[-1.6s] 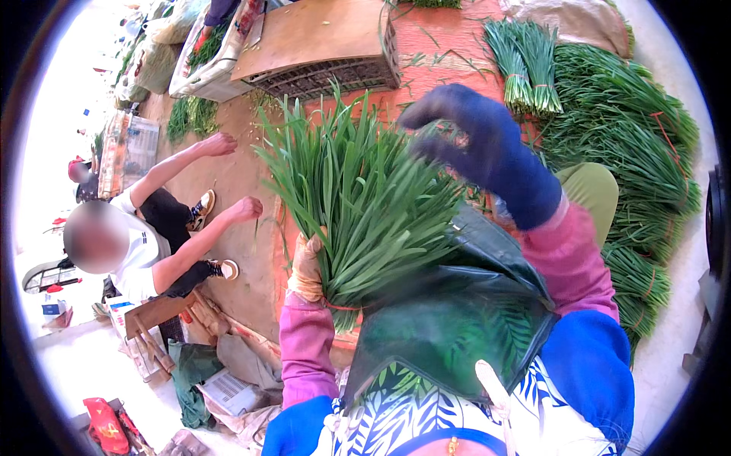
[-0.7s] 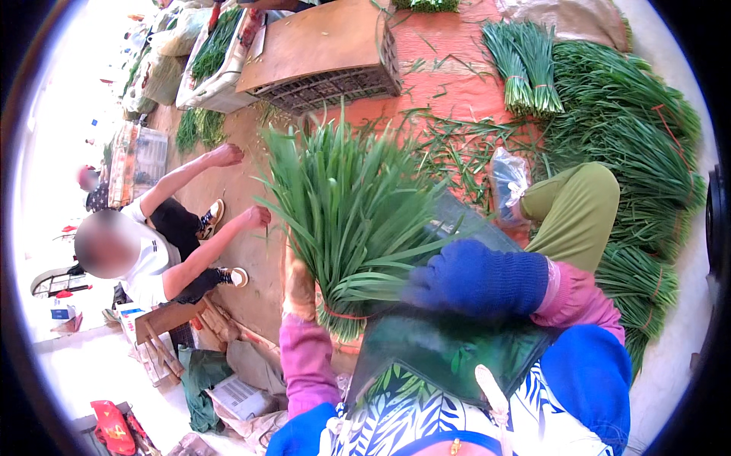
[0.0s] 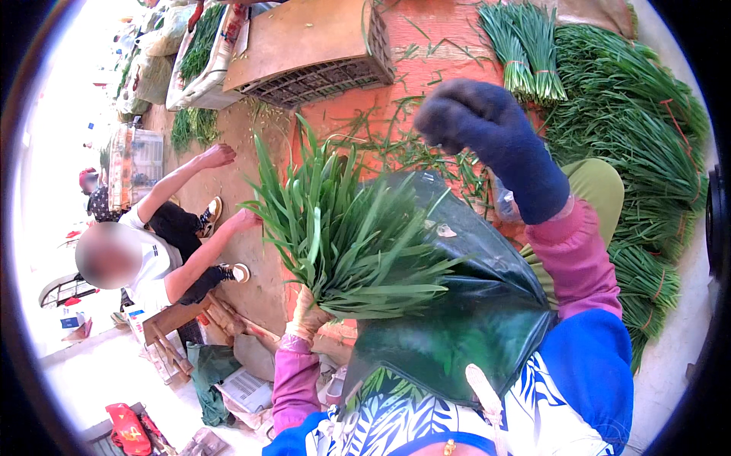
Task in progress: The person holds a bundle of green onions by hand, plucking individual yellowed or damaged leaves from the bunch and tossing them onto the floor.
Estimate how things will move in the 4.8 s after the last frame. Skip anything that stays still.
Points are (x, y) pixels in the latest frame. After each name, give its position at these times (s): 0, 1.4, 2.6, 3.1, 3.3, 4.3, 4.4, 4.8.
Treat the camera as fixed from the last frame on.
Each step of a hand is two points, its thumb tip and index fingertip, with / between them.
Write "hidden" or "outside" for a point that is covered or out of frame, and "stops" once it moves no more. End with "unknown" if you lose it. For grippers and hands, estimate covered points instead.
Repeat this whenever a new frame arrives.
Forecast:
banded bundle of green onions: (343, 245) (359, 244) (485, 117) (488, 67) (503, 114) (297, 13) stops
left hand: (313, 279)/(329, 270) (342, 301)/(329, 273) (418, 102)/(442, 123) (429, 59)/(450, 83) (451, 99)/(473, 121) (320, 124)/(326, 121) (308, 140)/(312, 132) (360, 211)/(350, 195)
right hand: (430, 121)/(422, 129) (350, 129)/(342, 131) (611, 210)/(601, 204) (590, 224)/(582, 216) (593, 236)/(584, 231) (625, 246)/(631, 226) (627, 236)/(629, 217) (625, 273)/(631, 243)

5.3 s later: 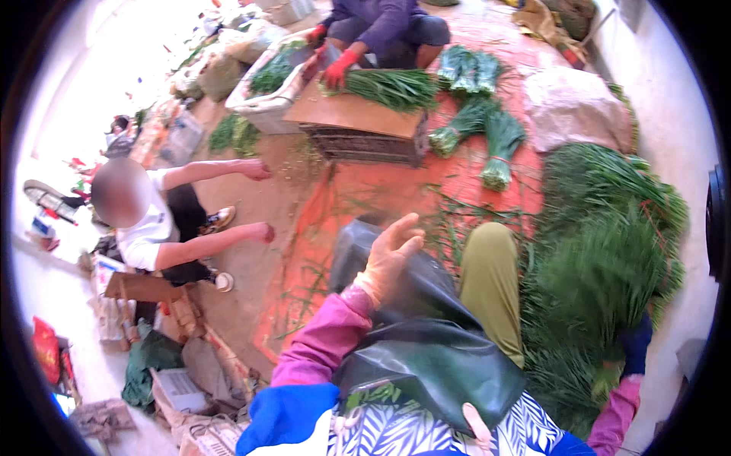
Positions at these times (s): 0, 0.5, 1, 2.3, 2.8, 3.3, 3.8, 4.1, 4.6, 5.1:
banded bundle of green onions: (603, 285) (417, 169) (324, 256) (320, 254) (319, 254) (320, 259) (333, 260) (333, 261) (335, 257) (341, 259)
left hand: (420, 241)/(413, 218) (441, 154)/(454, 120) (311, 249)/(330, 251) (302, 242)/(326, 241) (300, 243)/(324, 242) (297, 276)/(314, 276) (307, 273)/(313, 268) (305, 276)/(315, 272) (314, 285)/(314, 275) (318, 288)/(314, 283)
right hand: (621, 324)/(637, 305) (496, 100)/(474, 75) (423, 245)/(421, 247) (353, 330)/(365, 321) (352, 334)/(361, 319) (385, 290)/(382, 283) (347, 309)/(337, 291) (353, 317)/(345, 298) (389, 214)/(391, 201) (413, 193)/(407, 196)

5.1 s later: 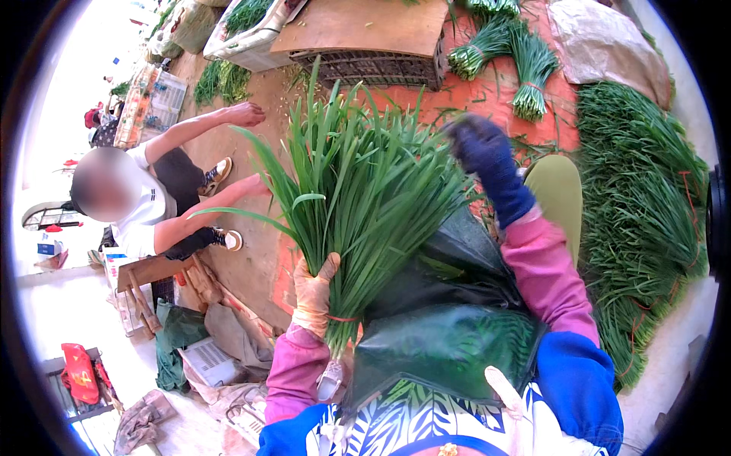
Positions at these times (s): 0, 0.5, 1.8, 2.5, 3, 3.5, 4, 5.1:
banded bundle of green onions: (360, 214) (362, 215) (382, 218) (380, 216) (358, 192) (376, 209) (381, 215) (374, 222)
left hand: (335, 255)/(330, 247) (341, 257)/(334, 245) (356, 266)/(343, 252) (350, 264)/(340, 248) (362, 274)/(313, 224) (332, 267)/(308, 227) (371, 278)/(319, 221) (299, 281)/(313, 266)
right hand: (450, 131)/(442, 134) (461, 118)/(462, 121) (421, 109)/(406, 92) (497, 92)/(474, 100) (509, 144)/(498, 136) (409, 265)/(390, 257) (429, 248)/(419, 233) (360, 231)/(352, 215)

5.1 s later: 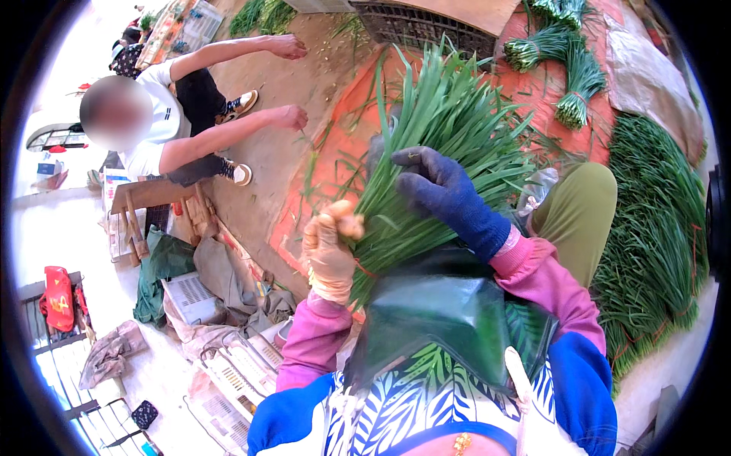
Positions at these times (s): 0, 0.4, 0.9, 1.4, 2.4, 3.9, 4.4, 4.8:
banded bundle of green onions: (423, 171) (423, 170) (435, 161) (422, 171) (427, 157) (438, 181) (444, 188) (447, 191)
left hand: (324, 218)/(342, 204) (309, 203)/(283, 178) (407, 179)/(407, 162) (401, 180)/(399, 163) (399, 186)/(397, 167) (396, 208)/(392, 203) (398, 222)/(399, 210) (405, 224)/(406, 211)
right hand: (407, 175)/(399, 159) (406, 192)/(399, 175) (413, 237)/(404, 221) (494, 130)/(486, 117) (456, 182)/(463, 175) (509, 106)/(501, 89) (517, 86)/(515, 76) (533, 44)/(521, 53)

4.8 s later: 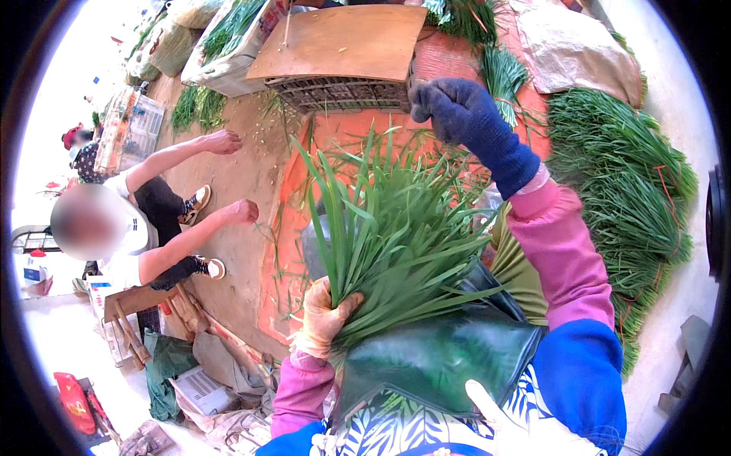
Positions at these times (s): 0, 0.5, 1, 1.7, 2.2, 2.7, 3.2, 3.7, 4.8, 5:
banded bundle of green onions: (386, 256) (390, 261) (398, 254) (400, 254) (400, 254) (397, 249) (356, 235) (356, 239) (367, 239) (371, 236)
left hand: (358, 297)/(355, 285) (363, 298)/(357, 285) (370, 292)/(364, 272) (374, 289)/(366, 267) (371, 287)/(366, 268) (366, 279)/(363, 266) (330, 260)/(328, 248) (315, 249)/(314, 235) (337, 255)/(336, 244) (338, 258)/(337, 246)
right hand: (415, 100)/(409, 112) (371, 172)/(374, 167) (426, 114)/(428, 99) (406, 108)/(409, 114) (420, 98)/(425, 101) (456, 178)/(452, 158) (381, 266)/(353, 232) (397, 293)/(372, 277) (416, 190)/(407, 179) (398, 148)/(393, 139)

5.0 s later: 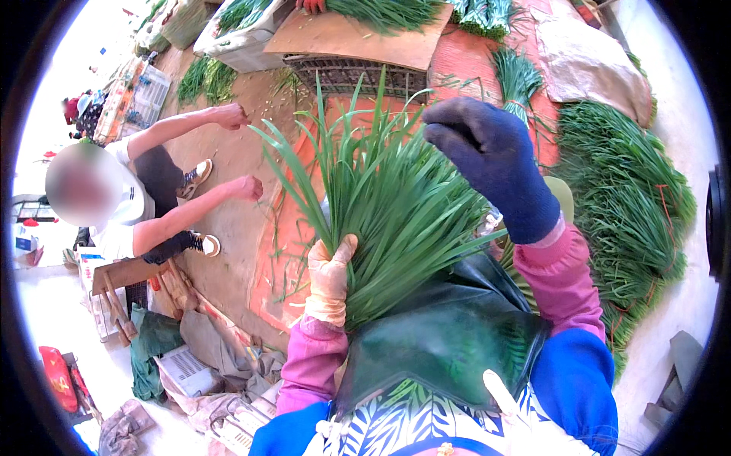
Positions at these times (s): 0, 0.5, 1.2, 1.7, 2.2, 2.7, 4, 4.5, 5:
banded bundle of green onions: (386, 219) (387, 226) (395, 226) (379, 219) (381, 225) (378, 228) (388, 218) (358, 223) (363, 217)
left hand: (350, 238)/(350, 226) (345, 244)/(345, 229) (375, 286)/(318, 221) (357, 251)/(335, 213) (363, 253)/(336, 212) (364, 252)/(339, 212) (367, 252)/(330, 204) (333, 210)/(332, 195) (341, 220)/(341, 205)
right hand: (439, 127)/(434, 118) (397, 144)/(385, 138) (487, 117)/(494, 95) (411, 280)/(415, 267) (414, 189)/(417, 173) (410, 197)/(411, 182) (472, 161)/(479, 157) (401, 271)/(380, 256) (407, 274)/(387, 254)

